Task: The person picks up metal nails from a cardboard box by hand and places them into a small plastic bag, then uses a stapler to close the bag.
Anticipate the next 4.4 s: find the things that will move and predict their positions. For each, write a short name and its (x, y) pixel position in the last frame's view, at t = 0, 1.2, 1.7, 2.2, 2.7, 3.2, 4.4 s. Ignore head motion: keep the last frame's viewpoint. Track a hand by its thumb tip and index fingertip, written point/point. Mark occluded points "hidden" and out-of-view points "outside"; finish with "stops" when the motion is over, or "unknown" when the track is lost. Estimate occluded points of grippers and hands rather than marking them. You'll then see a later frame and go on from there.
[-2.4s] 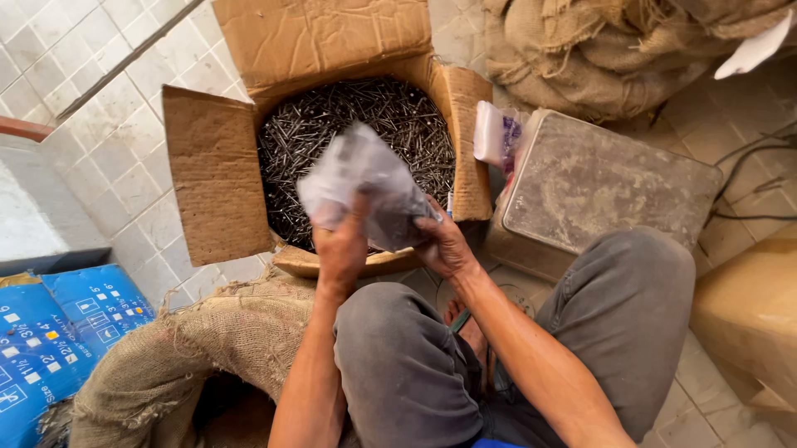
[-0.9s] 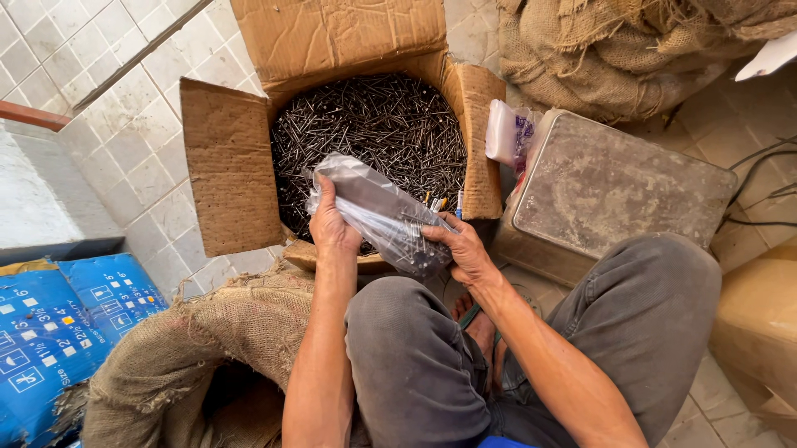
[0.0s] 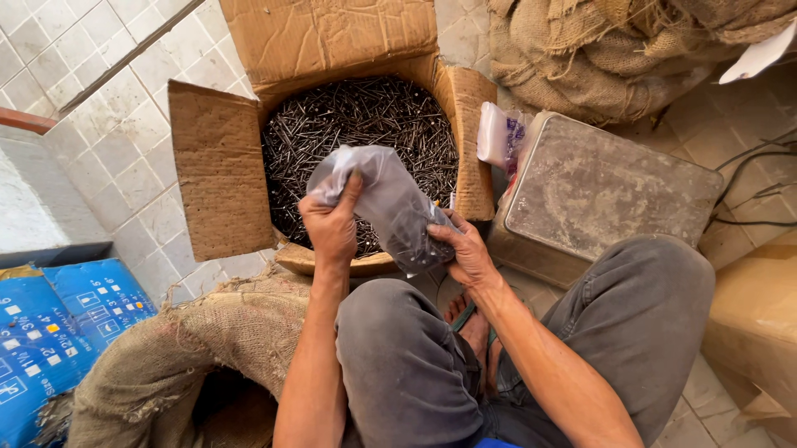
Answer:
clear plastic bag of nails: (389, 205) (658, 229) (663, 229) (660, 228) (696, 217) (692, 221) (638, 211)
left hand: (359, 176)/(365, 171) (651, 223)/(642, 221) (643, 214)/(657, 211) (655, 229)/(657, 206) (679, 202)/(639, 193) (659, 210)/(642, 193) (614, 169)/(606, 161)
right hand: (426, 227)/(434, 215) (683, 231)/(707, 231) (694, 232)/(700, 229) (686, 231)/(704, 231) (731, 224)/(760, 237) (741, 237)/(752, 241) (684, 199)/(698, 174)

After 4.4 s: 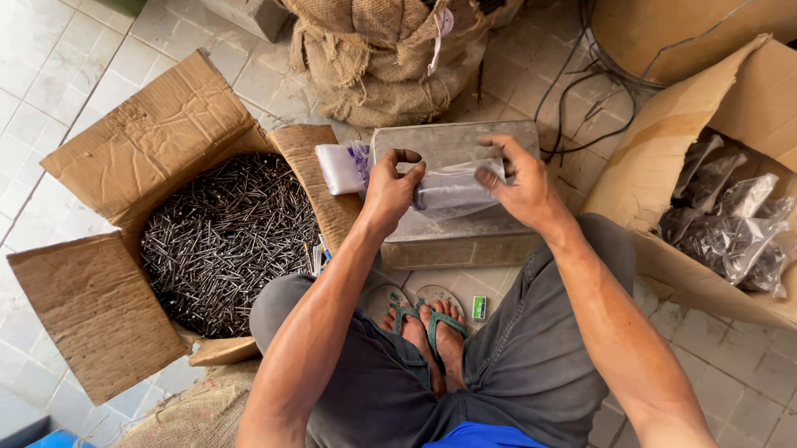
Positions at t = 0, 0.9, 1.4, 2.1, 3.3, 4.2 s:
clear plastic bag of nails: (455, 190) (463, 197) (464, 196) (418, 160) (399, 162) (402, 145)
left hand: (424, 164)/(420, 159) (463, 201)/(462, 218) (461, 200)/(463, 211) (377, 142)/(378, 181) (371, 139)/(379, 179) (408, 147)/(405, 181)
right hand: (469, 170)/(476, 144) (299, 241)/(305, 243) (250, 209)/(261, 206) (484, 160)/(487, 172) (417, 139)/(424, 148) (395, 163)/(394, 142)

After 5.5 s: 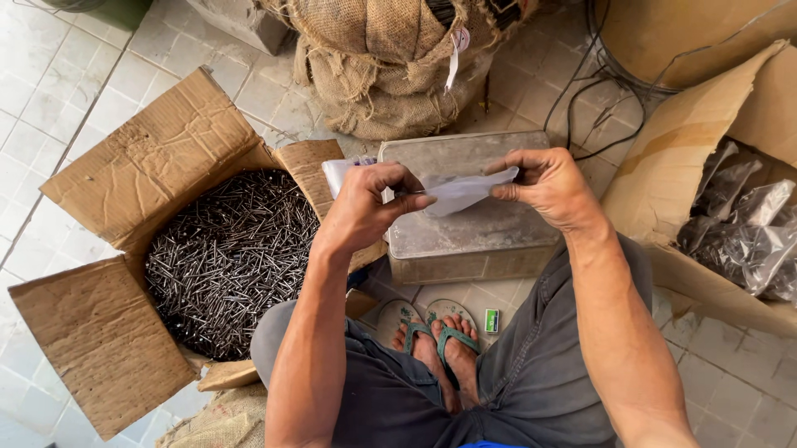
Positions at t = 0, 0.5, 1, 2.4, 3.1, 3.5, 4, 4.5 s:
clear plastic bag of nails: (458, 193) (462, 189) (468, 169) (448, 192) (451, 196) (451, 196) (442, 201) (451, 202)
left hand: (430, 201)/(421, 199) (451, 204)/(440, 157) (434, 148)/(435, 173) (416, 173)/(411, 167) (432, 185)/(428, 192) (430, 183)/(427, 191) (428, 189)/(416, 186) (442, 214)/(435, 199)
right hand: (481, 195)/(486, 168) (505, 177)/(506, 172) (506, 148)/(522, 121) (473, 182)/(465, 172) (471, 177)/(471, 181) (451, 206)/(460, 186) (458, 208)/(463, 208) (460, 206)/(463, 199)

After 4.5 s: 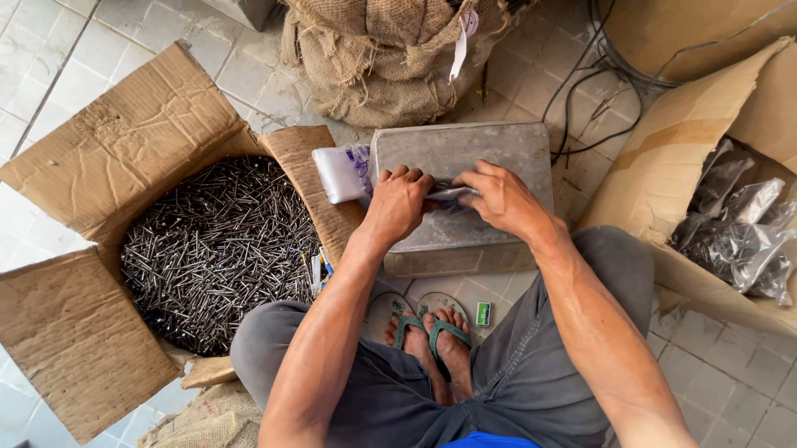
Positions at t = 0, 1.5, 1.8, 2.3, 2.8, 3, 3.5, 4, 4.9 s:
clear plastic bag of nails: (446, 194) (454, 195) (483, 196) (451, 208) (453, 204) (458, 198) (449, 197) (456, 193) (425, 193)
metal stapler with yellow tips: (314, 271) (314, 271) (314, 271) (296, 276) (279, 281) (239, 235) (466, 153) (502, 157) (457, 167)
left hand: (437, 206)/(430, 190) (448, 197)/(443, 190) (445, 192)/(445, 198) (449, 210)/(440, 212) (447, 204)/(440, 206) (454, 198)/(445, 198) (450, 193)/(440, 192) (451, 190)/(442, 190) (425, 201)/(419, 196)
right hand: (456, 199)/(458, 192) (464, 186)/(463, 184) (399, 203)/(402, 188) (313, 274)/(307, 274) (288, 267)/(284, 265) (245, 244)/(238, 238) (450, 146)/(455, 139) (494, 149)/(494, 164) (437, 156)/(448, 181)

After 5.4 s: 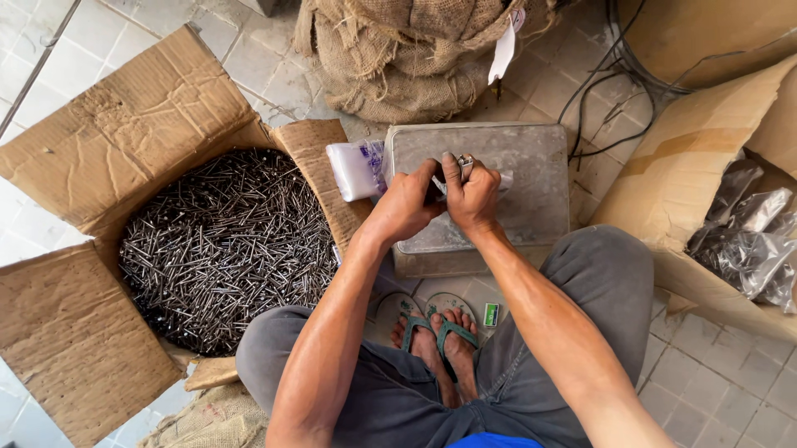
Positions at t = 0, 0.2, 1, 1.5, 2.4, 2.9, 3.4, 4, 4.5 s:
clear plastic bag of nails: (441, 187) (444, 189) (574, 174) (778, 220) (771, 245) hidden hidden hidden hidden
metal stapler with yellow tips: (464, 165) (473, 161) (619, 172) outside (627, 135) (286, 223) (317, 228) stops
left hand: (444, 206)/(441, 182) (445, 205)/(449, 171) (466, 201)/(456, 150) (451, 204)/(435, 172) (379, 170)/(353, 149) (217, 136)/(206, 147) (183, 143)/(181, 152) (284, 158)/(274, 155) (350, 191)/(349, 182)
right hand: (447, 156)/(460, 185) (460, 151)/(458, 173) (588, 173)/(607, 175) outside (617, 138)/(616, 116) (288, 236)/(286, 221) (322, 173)/(321, 175) (372, 172)/(377, 172) (375, 161)/(371, 167)

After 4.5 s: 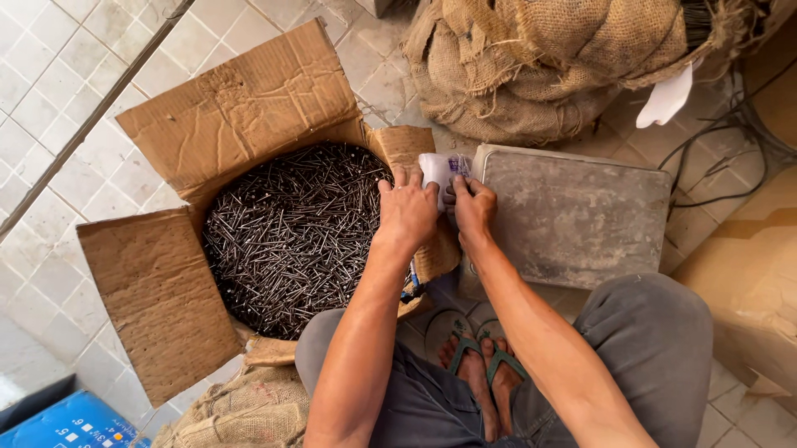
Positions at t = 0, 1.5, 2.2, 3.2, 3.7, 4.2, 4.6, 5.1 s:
empty clear plastic bag: (446, 178) (439, 177) (443, 171) (340, 305) (282, 316) (319, 323) (324, 303) (320, 297)
left hand: (434, 205)/(433, 195) (425, 205)/(432, 193) (426, 213)/(438, 203) (331, 265)/(310, 284) (286, 299)/(192, 267) (306, 315)/(282, 325) (310, 311)/(300, 313) (310, 311)/(298, 321)
right hand: (458, 177)/(451, 182) (457, 175)/(453, 188) (451, 183)/(446, 201) (331, 260)/(351, 256) (279, 297)/(278, 293) (319, 286)/(299, 288) (320, 251)/(302, 263) (333, 248)/(318, 254)

